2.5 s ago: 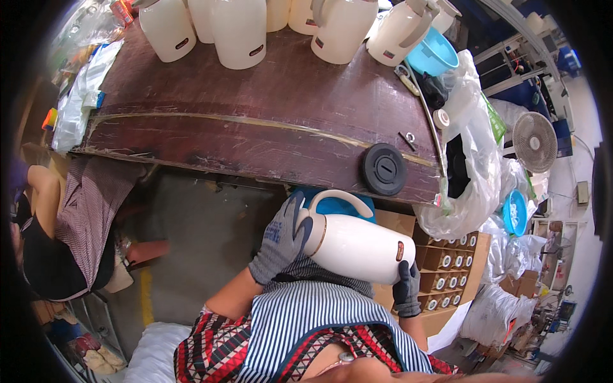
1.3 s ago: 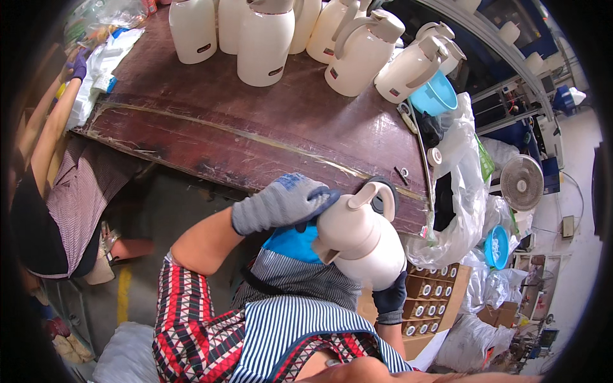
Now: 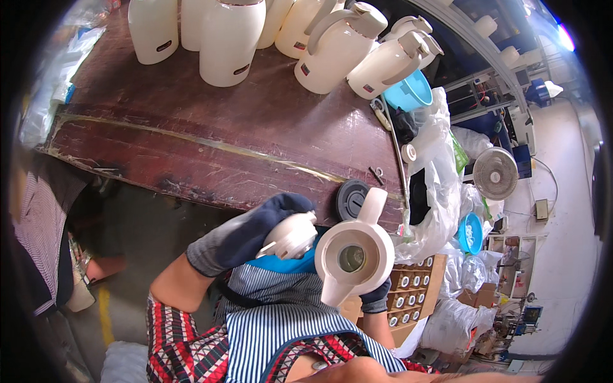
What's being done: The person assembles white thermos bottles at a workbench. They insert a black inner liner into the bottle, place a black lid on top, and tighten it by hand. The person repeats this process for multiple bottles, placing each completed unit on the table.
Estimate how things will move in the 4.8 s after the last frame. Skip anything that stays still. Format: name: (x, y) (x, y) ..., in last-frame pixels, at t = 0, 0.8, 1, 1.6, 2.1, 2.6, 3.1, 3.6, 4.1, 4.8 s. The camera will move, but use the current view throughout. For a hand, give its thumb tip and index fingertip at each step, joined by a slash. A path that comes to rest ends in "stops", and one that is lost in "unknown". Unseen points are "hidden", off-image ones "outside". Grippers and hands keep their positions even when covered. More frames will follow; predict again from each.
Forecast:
white thermos jug: (355, 257) (341, 275) (339, 264) (377, 278) (368, 297) (359, 298) (353, 281) (363, 266) (334, 252) (348, 247)
white thermos stopper lid: (289, 237) (280, 282) (279, 290) (279, 290) (279, 290) (279, 290) (279, 290) (279, 290) (279, 290) (273, 247)
left hand: (287, 232)/(306, 207) (311, 287)/(302, 271) (315, 273)/(306, 256) (369, 285)/(360, 252) (367, 296)/(371, 262) (364, 298)/(364, 263) (340, 285)/(353, 264) (318, 261)/(332, 239) (302, 248)/(305, 239) (269, 257)/(264, 223)
right hand: (370, 264)/(374, 249) (365, 278)/(357, 267) (373, 268)/(363, 256) (335, 282)/(349, 255) (340, 289)/(347, 263) (336, 293)/(343, 263) (354, 291)/(355, 261) (397, 293)/(395, 264) (371, 280)/(366, 261) (358, 279)/(362, 262)

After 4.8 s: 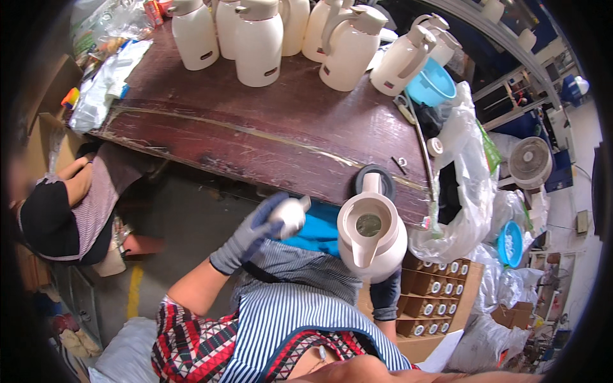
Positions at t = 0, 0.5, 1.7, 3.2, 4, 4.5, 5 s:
white thermos jug: (373, 237) (364, 227) (341, 234) (339, 252) (350, 235) (320, 223) (293, 247)
white thermos stopper lid: (289, 217) (312, 191) (288, 198) (273, 247) (276, 229) hidden hidden
left hand: (281, 221)/(284, 196) (317, 215)/(307, 167) (309, 239)/(302, 159) (269, 244)/(307, 224) (286, 203)/(295, 201) (261, 208)/(275, 206) (271, 215)/(283, 217)
right hand: (379, 271)/(386, 255) (398, 267)/(406, 249) (389, 263)/(380, 240) (385, 269)/(384, 255) (393, 267)/(404, 252) (346, 271)/(355, 237) (351, 195)/(374, 167)

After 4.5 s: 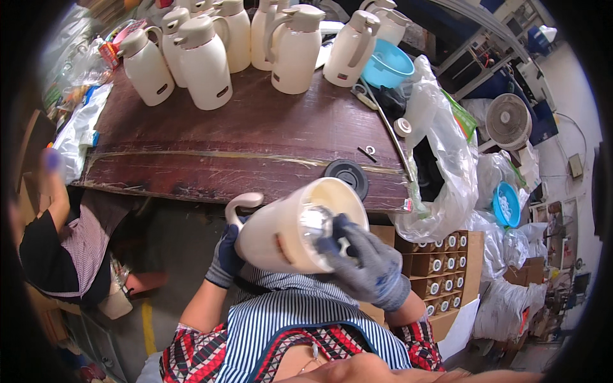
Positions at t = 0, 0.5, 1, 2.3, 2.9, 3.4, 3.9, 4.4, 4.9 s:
white thermos jug: (292, 230) (278, 257) (285, 219) (282, 205) (307, 222) (313, 240) (303, 244) (293, 234) (275, 251)
black round base cap: (347, 177) (347, 176) (304, 206) (373, 204) (384, 213) (376, 230) (367, 250) (352, 233) (324, 238)
left hand: (237, 225)/(251, 220) (251, 229)/(263, 229) (236, 204)/(247, 202) (200, 198)/(193, 189) (221, 216)/(215, 212) (258, 244)/(247, 224) (231, 206)/(231, 202) (222, 212)/(222, 207) (249, 229)/(254, 234)
right hand: (324, 273)/(321, 239) (326, 194)/(344, 163) (306, 263)/(310, 171) (358, 206)/(366, 164) (406, 214)/(382, 179) (387, 228)/(358, 219) (371, 278)/(371, 215) (380, 209)/(355, 198) (359, 179)/(367, 159)

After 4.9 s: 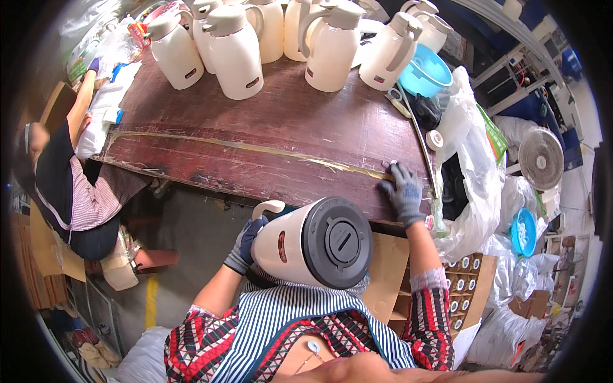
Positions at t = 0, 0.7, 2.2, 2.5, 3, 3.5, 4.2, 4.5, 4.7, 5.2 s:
white thermos jug: (287, 249) (305, 229) (307, 240) (307, 228) (316, 243) (328, 247) (328, 253) (335, 246) (327, 249) (341, 253)
black round base cap: (338, 242) (362, 226) (342, 245) hidden hidden hidden (383, 266) (396, 255) (384, 253) (381, 258)
small metal ring key tool: (394, 166) (379, 223) hidden (389, 194) stops
left hand: (264, 223)/(268, 230) (257, 211)/(263, 217) (266, 206)/(275, 210) (235, 216)/(230, 211) (235, 230)/(224, 219) (270, 259)/(259, 242) (268, 215)/(267, 211) (270, 219)/(263, 211) (265, 221)/(261, 218) (286, 226)/(283, 223)
right hand: (381, 185)/(391, 166) (377, 225)/(386, 216) (354, 277)/(339, 214) (370, 234)/(382, 198) (369, 241)/(390, 210) (398, 243)/(375, 224) (382, 285)/(386, 238) (402, 245)/(398, 217) (403, 245)/(390, 214) (388, 239)/(388, 209)

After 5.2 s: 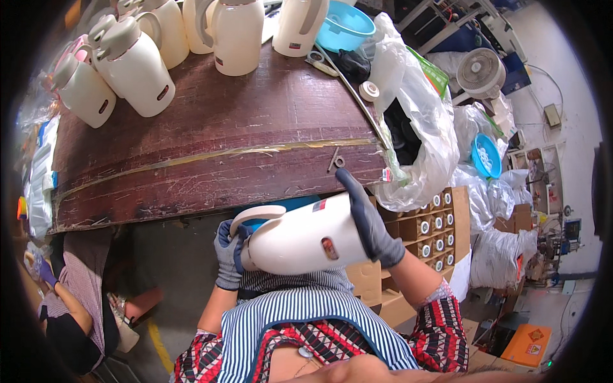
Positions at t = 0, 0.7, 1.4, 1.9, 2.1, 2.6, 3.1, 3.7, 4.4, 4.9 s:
white thermos jug: (306, 237) (305, 260) (292, 231) (286, 241) (281, 236) (299, 214) (302, 240) (304, 258) (324, 247) (314, 247)
black round base cap: (349, 232) (346, 240) (327, 212) (325, 216) (321, 217) (315, 196) (327, 203) (347, 237) (371, 223) (360, 227)
small metal ring key tool: (337, 161) (337, 161) (337, 161) (337, 161) (337, 161) (337, 161) (344, 155) (356, 244) (385, 231) (375, 233)
left hand: (243, 227)/(239, 224) (277, 226)/(273, 203) (310, 199)/(331, 195) (316, 202)/(331, 178) (315, 200)/(331, 182) (317, 176)/(340, 179) (303, 204)/(311, 193) (312, 222)/(320, 213) (303, 231)/(308, 213) (303, 215)/(305, 210)
right hand: (350, 210)/(341, 178) (350, 226)/(346, 195) (340, 284)/(310, 245) (348, 298)/(304, 287) (336, 303)/(293, 293) (333, 236)/(303, 225) (345, 162)/(344, 153) (371, 243)/(354, 236) (387, 235)/(384, 228) (382, 236)/(375, 228)

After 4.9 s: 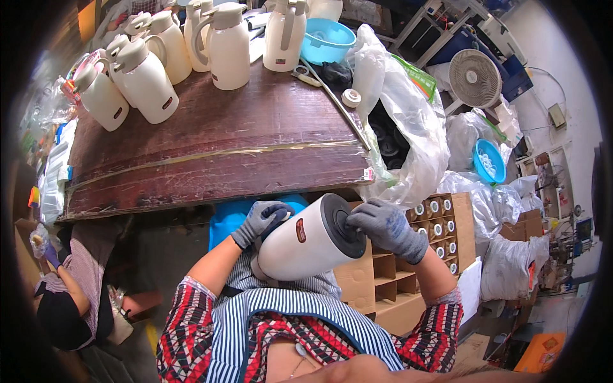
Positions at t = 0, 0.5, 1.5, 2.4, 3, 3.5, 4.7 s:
white thermos jug: (297, 244) (289, 240) (275, 243) (265, 243) (258, 228) (271, 235) (318, 260)
black round base cap: (343, 225) (326, 232) (315, 230) (309, 235) (308, 214) (314, 223) (376, 250)
small metal ring key tool: (349, 224) (329, 214) (335, 198) (315, 223) (320, 223) (324, 224) hidden
left hand: (285, 212)/(290, 209) (312, 228)/(316, 219) (292, 221)/(302, 221) (284, 223)/(295, 223) (293, 207)/(315, 196) (295, 192)/(315, 195) (269, 236)/(272, 220)
right hand: (359, 230)/(349, 220) (344, 231)/(335, 227) (329, 219)/(335, 214) (337, 224)/(322, 223) (302, 295)/(273, 282) (336, 221)/(324, 209) (379, 239)/(369, 237)

